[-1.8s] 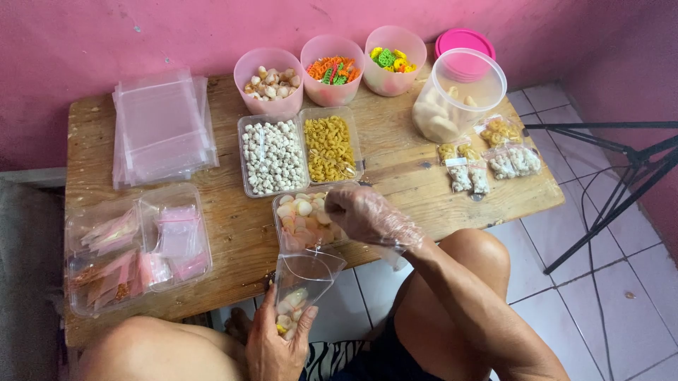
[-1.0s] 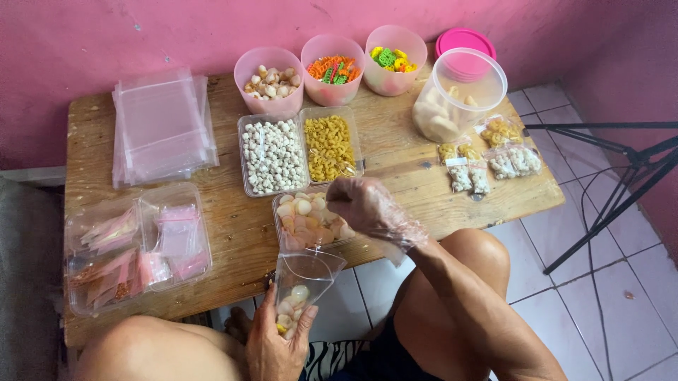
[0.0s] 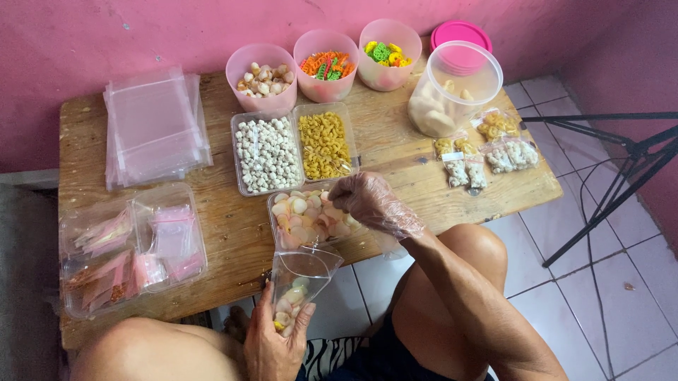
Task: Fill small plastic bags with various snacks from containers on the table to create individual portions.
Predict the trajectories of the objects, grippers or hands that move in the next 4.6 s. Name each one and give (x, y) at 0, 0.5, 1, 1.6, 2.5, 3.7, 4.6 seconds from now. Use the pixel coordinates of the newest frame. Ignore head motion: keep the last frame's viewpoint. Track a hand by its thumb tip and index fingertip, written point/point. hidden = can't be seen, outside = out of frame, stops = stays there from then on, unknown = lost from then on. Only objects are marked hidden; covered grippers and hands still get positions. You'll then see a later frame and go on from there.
right hand: (332, 205)/(330, 201) (322, 205)/(317, 204) (322, 206)/(322, 212) (308, 221)/(281, 219) (326, 231)/(322, 224) (320, 217)/(323, 212) (334, 206)/(354, 198)

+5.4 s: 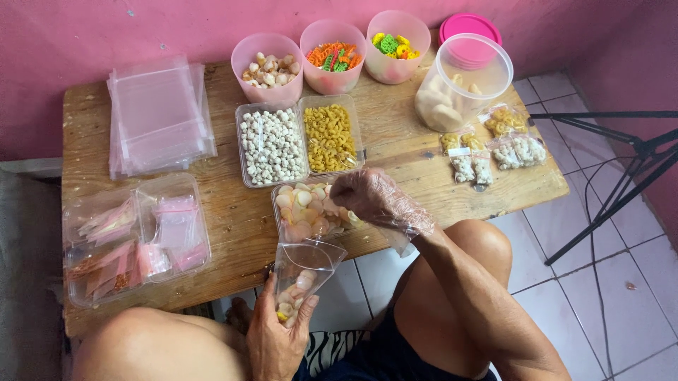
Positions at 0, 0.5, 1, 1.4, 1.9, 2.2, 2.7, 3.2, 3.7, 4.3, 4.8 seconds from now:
clear zip pouch of snacks: (300, 280) (300, 281) (299, 281) (299, 282) (299, 283) (299, 281) (299, 281) (294, 277) (239, 289) (254, 256) (268, 225)
clear tray of round crackers: (315, 210) (315, 210) (315, 210) (315, 210) (315, 210) (315, 210) (315, 210) (315, 210) (325, 208) (394, 206) (408, 156)
left hand: (314, 302)/(271, 275) (314, 301)/(271, 276) (313, 302)/(272, 276) (314, 300)/(271, 274) (314, 301)/(270, 276) (314, 300)/(272, 275) (314, 301)/(270, 275) (309, 302)/(273, 278) (308, 275)/(228, 259) (300, 254)/(229, 238) (319, 239)/(239, 211)
right hand: (336, 199)/(333, 203) (331, 198)/(327, 188) (331, 197)/(325, 198) (314, 217)/(309, 219) (341, 200)/(342, 213) (335, 226)/(331, 227) (316, 206)/(327, 204) (326, 201)/(317, 195) (355, 185)/(370, 183) (441, 201)/(425, 184) (430, 180)/(440, 162)

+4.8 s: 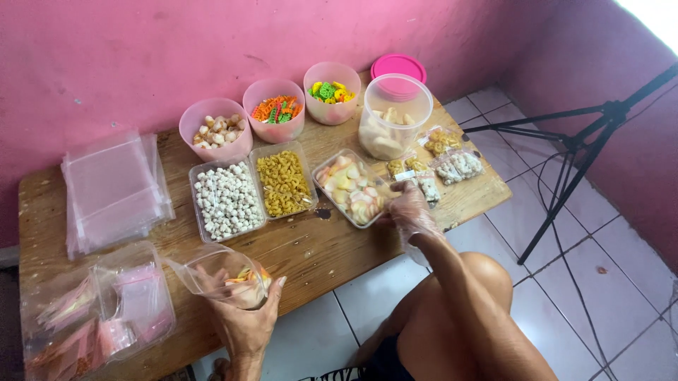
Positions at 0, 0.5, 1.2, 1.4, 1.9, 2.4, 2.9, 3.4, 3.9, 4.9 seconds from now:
clear zip pouch of snacks: (228, 278) (237, 263) (236, 262) (239, 263) (236, 262) (241, 274) (238, 274) (234, 285) (240, 268) (242, 270)
clear tray of round crackers: (354, 188) (332, 163) stops
small packet of white balls: (407, 180) (401, 177) (372, 203) (344, 237) hidden hidden hidden hidden (240, 277) (243, 276)
small packet of yellow macaroni: (395, 167) (395, 167) (395, 167) (395, 167) (395, 167) (395, 167) (395, 167) (395, 167) (395, 167) (341, 237)
left hand: (281, 282)/(196, 270) (292, 281)/(210, 255) (288, 278)/(233, 260) (290, 279)/(232, 259) (287, 285)/(217, 265) (289, 282)/(214, 264) (298, 285)/(214, 266) (273, 294)/(203, 265) (278, 276)/(204, 262) (291, 279)/(205, 263)
right hand: (381, 206)/(388, 188) (391, 180)/(400, 171) (352, 239)/(380, 196) (351, 295)/(345, 229) (229, 257)/(209, 250) (288, 246)/(276, 241) (259, 253)/(260, 257) (249, 251)/(245, 262) (343, 171)/(339, 166) (364, 299)/(339, 242)

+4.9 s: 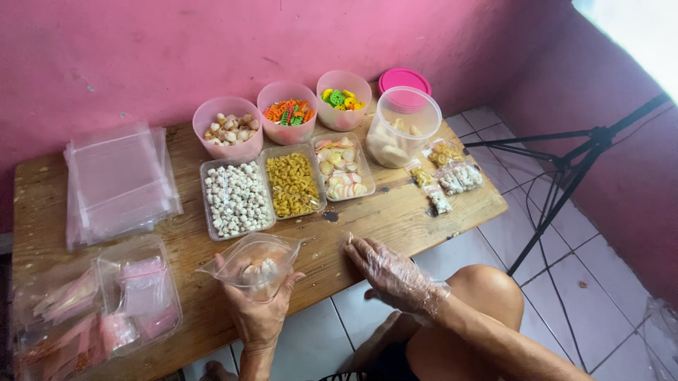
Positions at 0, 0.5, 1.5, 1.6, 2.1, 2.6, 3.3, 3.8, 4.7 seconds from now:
clear zip pouch of snacks: (253, 267) (251, 271) (254, 278) (254, 279) (264, 270) (276, 260) stops
small packet of white balls: (257, 272) hidden hidden hidden hidden (273, 262) (278, 253) stops
sachet of white seasoning: hidden hidden hidden hidden hidden hidden hidden (73, 291) (21, 272)
left hand: (301, 279)/(218, 258) (302, 284)/(222, 261) (296, 276)/(230, 256) (298, 279)/(231, 257) (250, 245)/(251, 226) (306, 285)/(248, 246) (43, 293)/(52, 279) (49, 310)/(55, 279) (31, 272)/outside
right hand: (368, 302)/(348, 244) (282, 270)/(251, 267) (180, 357)/(225, 265) (174, 361)/(257, 306) (189, 369)/(273, 317) (290, 292)/(295, 225) (272, 300)/(265, 248) (272, 300)/(268, 246) (272, 299)/(263, 244)

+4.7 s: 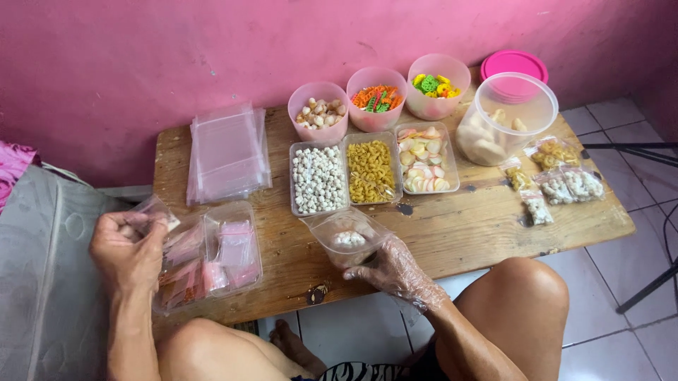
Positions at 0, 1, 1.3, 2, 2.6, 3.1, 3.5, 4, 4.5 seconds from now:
sachet of white seasoning: (157, 217) (276, 223) (272, 227) (278, 227) hidden hidden hidden hidden hidden
left hand: (163, 218)/(142, 217) (267, 221)/(265, 208) (261, 229)/(274, 220) (270, 235)/(255, 227) (333, 282)/(335, 263) (334, 302)/(333, 275) (335, 296)/(333, 264) (189, 242)/(201, 222) (161, 282)/(175, 263)
right hand: (338, 278)/(336, 225) (336, 280)/(340, 218) (338, 278)/(342, 223) (342, 281)/(340, 242) (343, 276)/(354, 244) (345, 277)/(355, 237) (348, 276)/(353, 232) stops

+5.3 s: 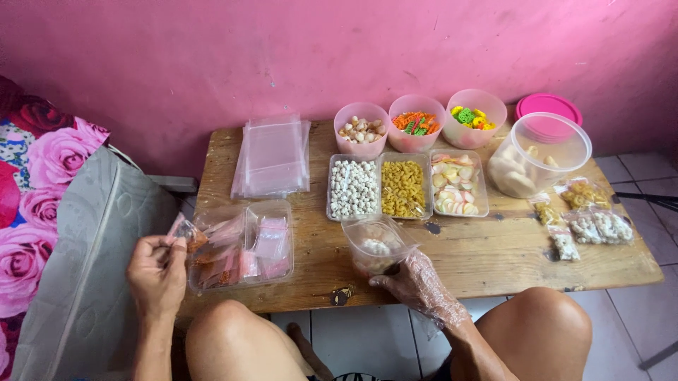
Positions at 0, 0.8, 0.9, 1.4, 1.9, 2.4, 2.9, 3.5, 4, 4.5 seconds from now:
clear zip pouch of snacks: (376, 247) (371, 246) (371, 246) (372, 244) (371, 245) (371, 245) (370, 245) (368, 245) (371, 247) (367, 258)
sachet of red chili powder: (189, 235) (319, 232) (309, 233) (324, 242) (323, 239) (323, 239) (331, 251) (304, 245) hidden hidden
left hand: (181, 241)/(173, 243) (309, 240)/(311, 232) (296, 232)/(300, 224) (316, 244)/(303, 237) (322, 246)/(301, 235) (318, 245)/(317, 234) (323, 246)/(328, 237) (293, 250)/(294, 244) (357, 233)/(390, 232) (372, 293)/(371, 260)
right hand: (367, 281)/(371, 255) (372, 283)/(370, 248) (373, 284)/(373, 254) (376, 270)/(374, 250) (380, 276)/(378, 252) (371, 275)/(376, 253) (379, 276)/(377, 241) (380, 278)/(377, 244) (383, 279)/(380, 259) (376, 282)/(380, 244)

